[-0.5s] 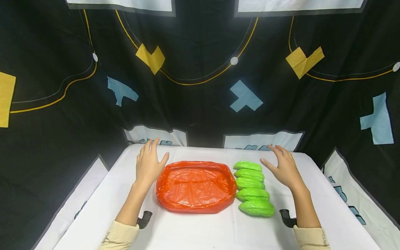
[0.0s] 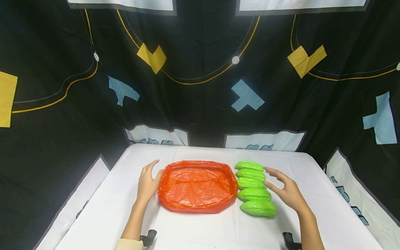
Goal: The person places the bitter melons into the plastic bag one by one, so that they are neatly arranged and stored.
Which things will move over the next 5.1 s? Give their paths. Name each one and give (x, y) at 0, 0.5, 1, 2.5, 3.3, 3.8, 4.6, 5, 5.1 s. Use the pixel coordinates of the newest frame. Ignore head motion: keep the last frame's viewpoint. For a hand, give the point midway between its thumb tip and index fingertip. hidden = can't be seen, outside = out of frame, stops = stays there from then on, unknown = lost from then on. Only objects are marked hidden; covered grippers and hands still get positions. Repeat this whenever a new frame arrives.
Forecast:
green bitter melon: (259, 208) (259, 208) (258, 207) (253, 216) (232, 181) (204, 160) (181, 171) (177, 178) (177, 180)
left hand: (156, 164) (159, 175) (159, 180) stops
right hand: (258, 175) (255, 193) (253, 201) (246, 212) (227, 182) (200, 159) (176, 169) (171, 175) (170, 176)

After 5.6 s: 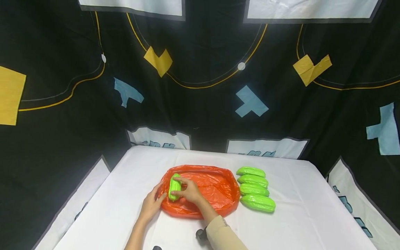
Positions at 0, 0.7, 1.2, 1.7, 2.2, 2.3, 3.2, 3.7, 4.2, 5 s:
green bitter melon: (258, 203) (258, 203) (258, 203) (258, 203) (258, 203) (258, 203) (258, 201) (258, 206) (255, 209) (252, 210)
right hand: (168, 184) (167, 184) (173, 181) (207, 166) (246, 171) (248, 176) (251, 194) (249, 202) (247, 206) (245, 205)

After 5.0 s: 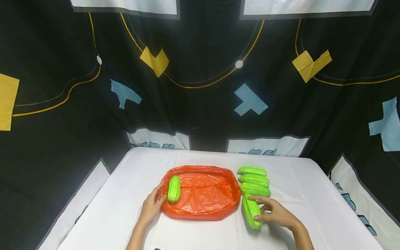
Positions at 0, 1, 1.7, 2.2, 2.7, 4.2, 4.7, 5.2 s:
green bitter melon: (252, 211) (217, 169) (190, 177) (187, 185) (186, 188) stops
right hand: (246, 206) (213, 169) (185, 174) (181, 180) (180, 183) (207, 174) (232, 173) (244, 181)

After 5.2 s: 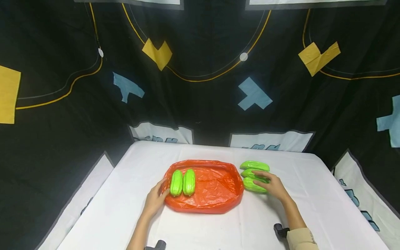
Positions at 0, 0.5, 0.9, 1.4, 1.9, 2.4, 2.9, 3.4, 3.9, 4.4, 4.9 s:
green bitter melon: (256, 185) (257, 185) (257, 193) (255, 195) (256, 196) (252, 184) (233, 173) (212, 175) (202, 180) (201, 184) (201, 184)
right hand: (247, 176) (247, 181) (247, 187) (248, 190) (249, 190) (246, 178) (228, 167) (207, 169) (195, 174) (194, 177) (193, 178)

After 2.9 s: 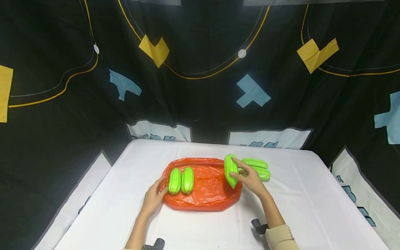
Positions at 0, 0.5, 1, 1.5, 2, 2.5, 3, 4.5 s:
green bitter melon: (231, 171) (210, 173) (201, 179) (199, 182) stops
green bitter melon: (261, 174) (261, 174) (261, 174) (261, 174) (261, 174) (261, 174) (261, 174) (251, 180)
right hand: (226, 165) (205, 167) (194, 172) (192, 175) (191, 176) (200, 169) (225, 165) (243, 177)

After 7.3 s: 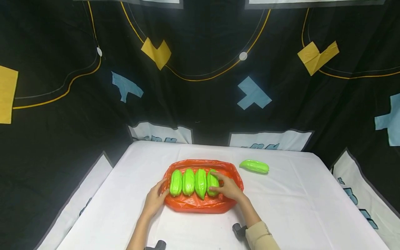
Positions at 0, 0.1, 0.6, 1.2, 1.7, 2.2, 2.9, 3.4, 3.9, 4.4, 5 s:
right hand: (205, 179) (205, 179) (204, 179) (211, 172) (230, 157) (245, 157) (247, 162) (247, 163) (247, 164) (248, 166) (248, 167)

